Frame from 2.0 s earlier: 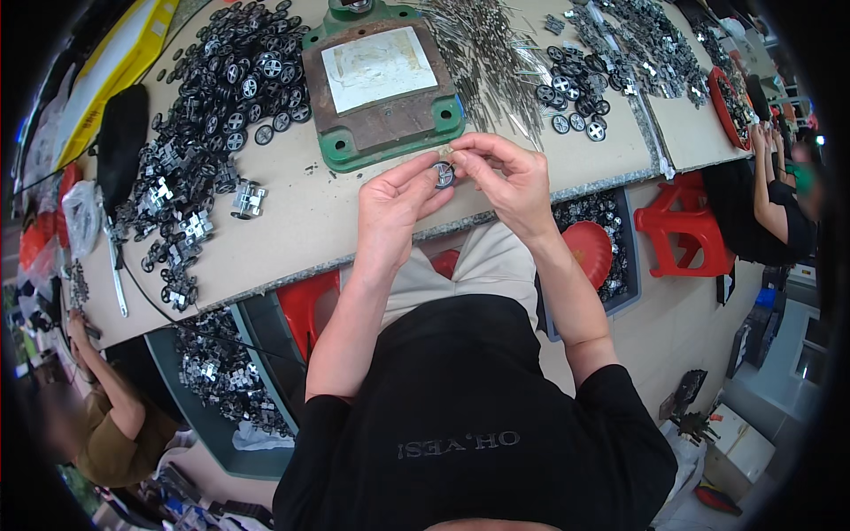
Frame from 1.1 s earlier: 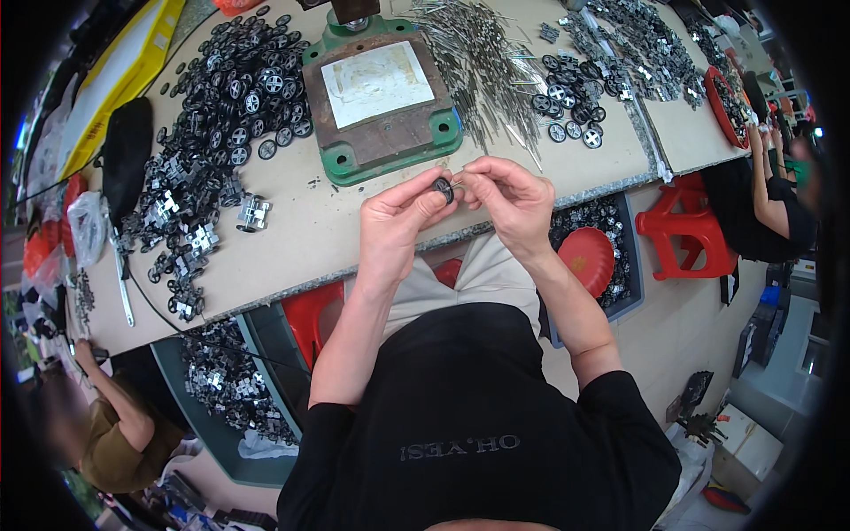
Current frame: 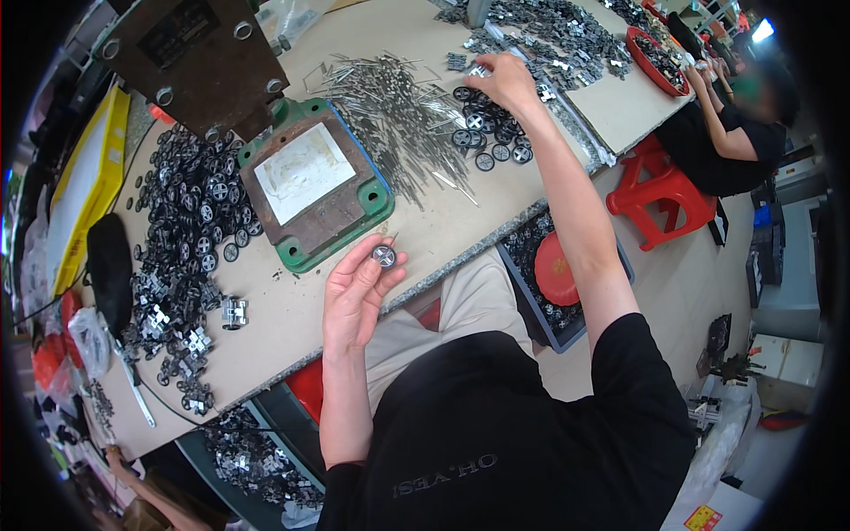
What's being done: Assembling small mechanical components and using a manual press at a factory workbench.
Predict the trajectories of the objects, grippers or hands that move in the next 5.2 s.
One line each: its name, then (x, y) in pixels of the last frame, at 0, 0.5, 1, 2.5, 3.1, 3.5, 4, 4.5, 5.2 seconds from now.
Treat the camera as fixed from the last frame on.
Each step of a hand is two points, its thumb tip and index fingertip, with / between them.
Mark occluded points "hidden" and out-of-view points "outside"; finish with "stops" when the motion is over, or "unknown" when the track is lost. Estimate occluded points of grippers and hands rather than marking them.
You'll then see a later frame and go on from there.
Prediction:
black toy wheel: (384, 255) (386, 262) (388, 275) (393, 271) (405, 273) (410, 271) (390, 274) (408, 272) (400, 275)
thin metal axle: (392, 243) (398, 251) (404, 259) (409, 252) (417, 251) (425, 239) (402, 243) (429, 243) (422, 249)
grey toy car chassis: (479, 70) (435, 227) (425, 243) (422, 227) (424, 225) (411, 254) (395, 259) (419, 259) (411, 262)
black toy wheel: (485, 161) (485, 161) (485, 161) (485, 161) (485, 161) (485, 161) (486, 159) (442, 219) (428, 243)
left hand: (370, 262)/(376, 234) (380, 269)/(380, 241) (382, 282)/(381, 255) (386, 276)/(388, 252) (394, 276)/(397, 253) (405, 274)/(404, 249) (378, 277)/(386, 250) (400, 273)/(412, 249) (400, 279)/(395, 253)
right hand: (468, 82)/(482, 65) (449, 199)/(407, 213) (439, 246)/(417, 215) (435, 231)/(424, 208) (438, 238)/(428, 210) (424, 260)/(412, 239) (483, 163)/(486, 149) (451, 229)/(439, 216) (442, 254)/(433, 231)

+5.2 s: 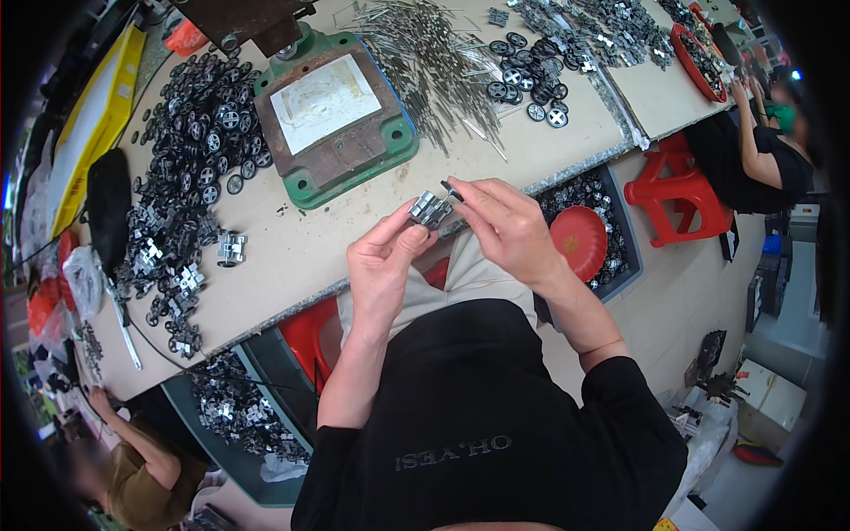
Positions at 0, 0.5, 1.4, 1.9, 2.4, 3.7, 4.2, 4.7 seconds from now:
grey toy car chassis: (430, 210) (437, 211) (318, 78) (322, 93) (336, 83) hidden (212, 233) (212, 233)
black toy wheel: (453, 191) (455, 195) (301, 65) (305, 83) (315, 73) hidden hidden hidden
assembled chassis with wheels: (231, 248) (231, 248) (231, 248) (231, 248) (231, 248) (231, 248) (233, 247) (216, 287)
left hand: (416, 226)/(414, 199) (413, 226)/(415, 196) (308, 84)/(298, 72) (315, 101)/(305, 91) (324, 90)/(312, 81) (204, 216)/(186, 208) (192, 234)/(174, 227) (142, 271)/(127, 265)
right hand: (466, 205)/(460, 179) (453, 221)/(450, 205) (478, 39)/(470, 30) unknown

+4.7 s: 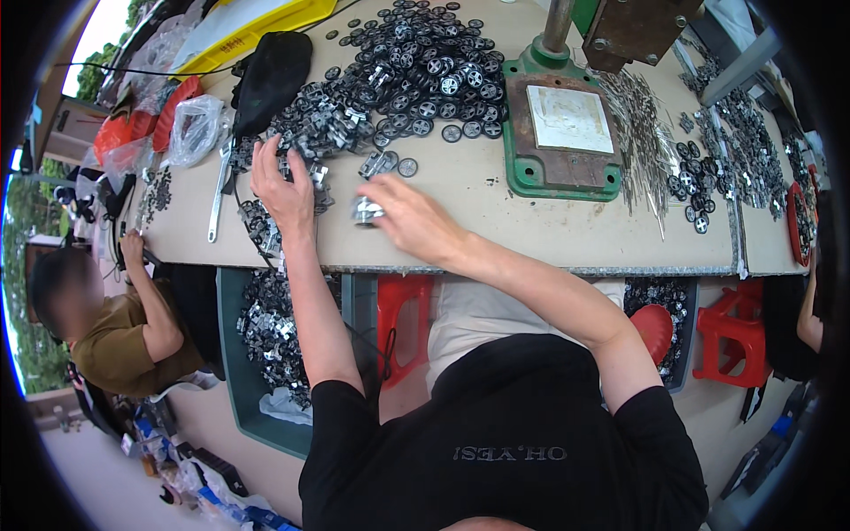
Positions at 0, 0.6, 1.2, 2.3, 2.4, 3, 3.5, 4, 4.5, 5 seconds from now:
grey toy car chassis: (379, 165) (340, 173) (339, 192) hidden hidden hidden hidden hidden hidden hidden
assembled chassis with wheels: (367, 211) (322, 231) (322, 231) hidden hidden hidden hidden hidden hidden hidden
pile of assembled wheeled chassis: (303, 153) (296, 173) (293, 182) (276, 172) (278, 173) (272, 175) (270, 175) (270, 180) (270, 181) (273, 175)
left hand: (292, 152)/(278, 137) (277, 150)/(276, 139) (284, 154)/(283, 144) (349, 130)/(352, 121) (322, 144)/(327, 137) (328, 146)/(326, 129) (354, 141)/(339, 129) (314, 148)/(310, 130) (296, 121)/(293, 116) (407, 135)/(383, 118)
right hand: (382, 217)/(371, 194) (346, 156)/(348, 155) (432, 173)/(423, 167) (459, 170)/(453, 159) stops

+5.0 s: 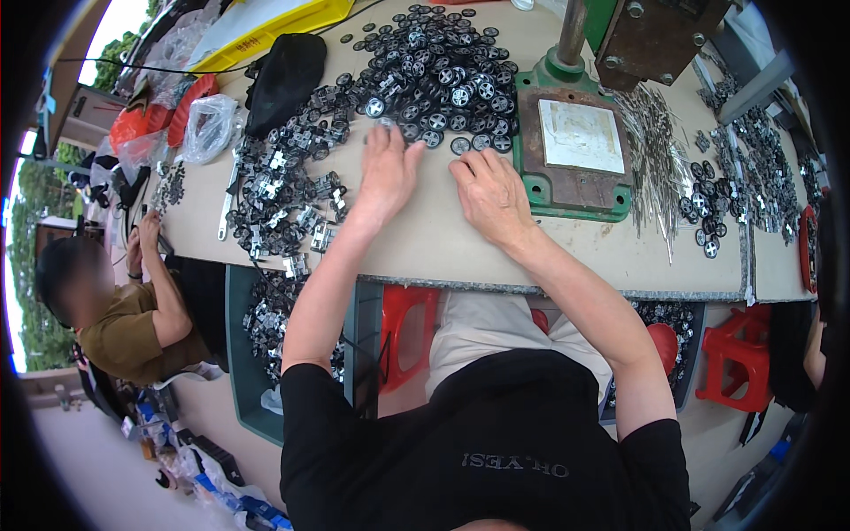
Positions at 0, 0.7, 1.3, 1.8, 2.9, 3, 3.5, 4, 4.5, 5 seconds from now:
pile of black toy wheels: (432, 82) (440, 81) (440, 81) (440, 81) (440, 81) (440, 81) (440, 81) (448, 81) stops
left hand: (417, 145)/(395, 126) (369, 71)/(364, 72) (311, 83)/(297, 75) (354, 138)/(347, 125) (307, 92)/(302, 82) (331, 95)/(332, 84) (278, 103)/(282, 97) (392, 69)/(381, 59) (416, 94)/(397, 83) (365, 181)/(359, 167)
right hand: (466, 183)/(461, 173) (468, 182)/(461, 172) (465, 183)/(459, 174) (466, 183)/(461, 175) (467, 183)/(460, 175) (466, 184)/(460, 176) (467, 185)/(462, 175) (467, 187)/(459, 175) (456, 192)/(454, 186) (383, 185)/(381, 162)

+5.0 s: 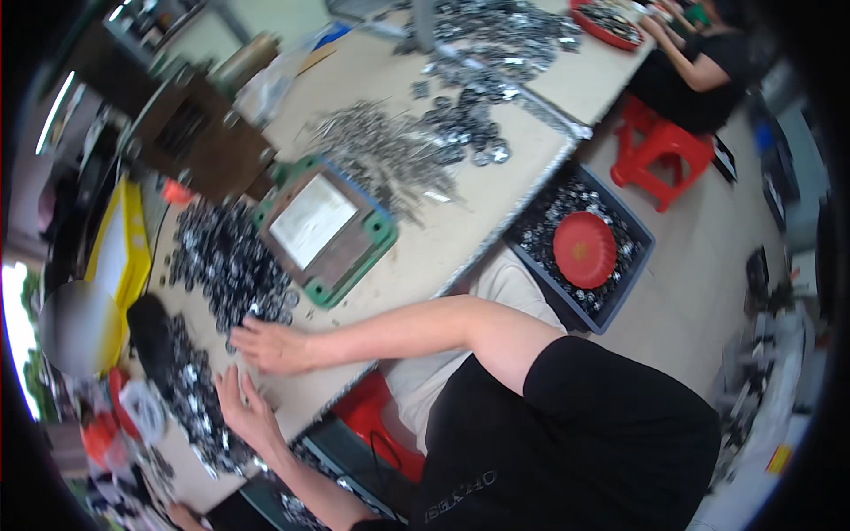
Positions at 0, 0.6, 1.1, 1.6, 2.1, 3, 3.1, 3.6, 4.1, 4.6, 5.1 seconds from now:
black toy wheel: hidden hidden hidden hidden hidden (290, 303) (293, 302) (318, 315) (387, 296) (404, 291) (406, 286)
black toy wheel: hidden hidden (483, 157) (483, 157) (483, 157) (456, 194) (463, 196) (462, 191) (462, 186) stops
thin metal axle: hidden hidden hidden hidden hidden hidden hidden (425, 200) (423, 200) (406, 276) (408, 279)
left hand: (241, 378)/(232, 370) (298, 341)/(285, 326) (301, 339)/(290, 327) (304, 338)/(292, 326) (302, 341)/(291, 328) (290, 304)/(282, 295) (293, 304)/(286, 294) (318, 317)/(314, 310) (382, 299)/(381, 278) (398, 294)/(396, 272) (400, 295)/(400, 272)
right hand: (259, 366)/(244, 353) (779, 415)/(767, 446) unknown

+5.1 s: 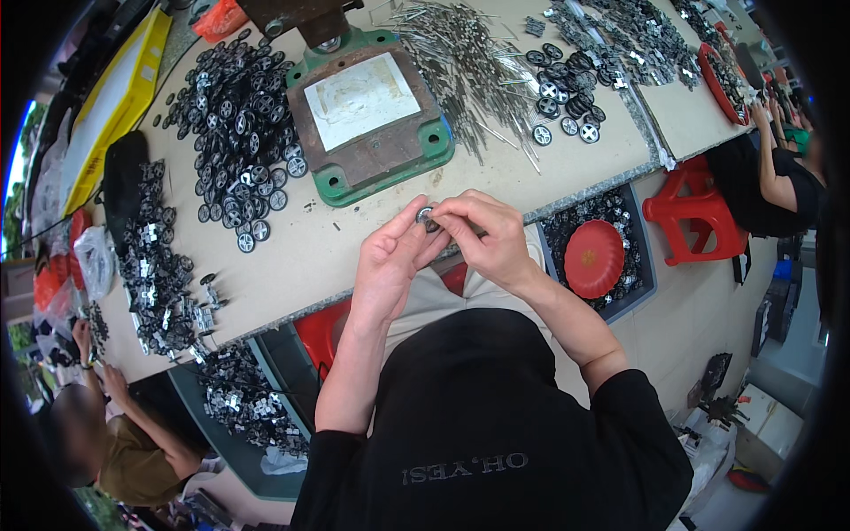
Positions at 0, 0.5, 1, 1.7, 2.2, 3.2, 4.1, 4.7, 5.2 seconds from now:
black toy wheel: (428, 218) (418, 225) (418, 227) (428, 228) (426, 231) (437, 247) (436, 237) (443, 230) (442, 232)
black toy wheel: (542, 134) (542, 134) (542, 134) (542, 134) (542, 134) (542, 134) (542, 134) (491, 193) (488, 202)
thin metal axle: (435, 212) (434, 216) (434, 217) (452, 216) (452, 222) (457, 233) (461, 221) (471, 208) (474, 213)
grey toy car chassis: (534, 27) (534, 27) (532, 19) (477, 191) (480, 196) (477, 211) (454, 227) (457, 217) (458, 218)
left hand: (419, 225)/(426, 199) (410, 228)/(418, 201) (411, 232)/(417, 205) (427, 237)/(426, 206) (433, 243)/(422, 209) (441, 254)/(427, 220) (438, 246)/(440, 214) (443, 238)/(443, 210) (452, 242)/(442, 213)
right hand: (443, 219)/(439, 211) (560, 89)/(555, 80) (523, 29)/(529, 18) (493, 204)/(483, 182) (493, 213)/(487, 186) (487, 226)/(479, 208) (514, 189)/(510, 172) (504, 206)/(504, 192) (499, 216)/(501, 207)

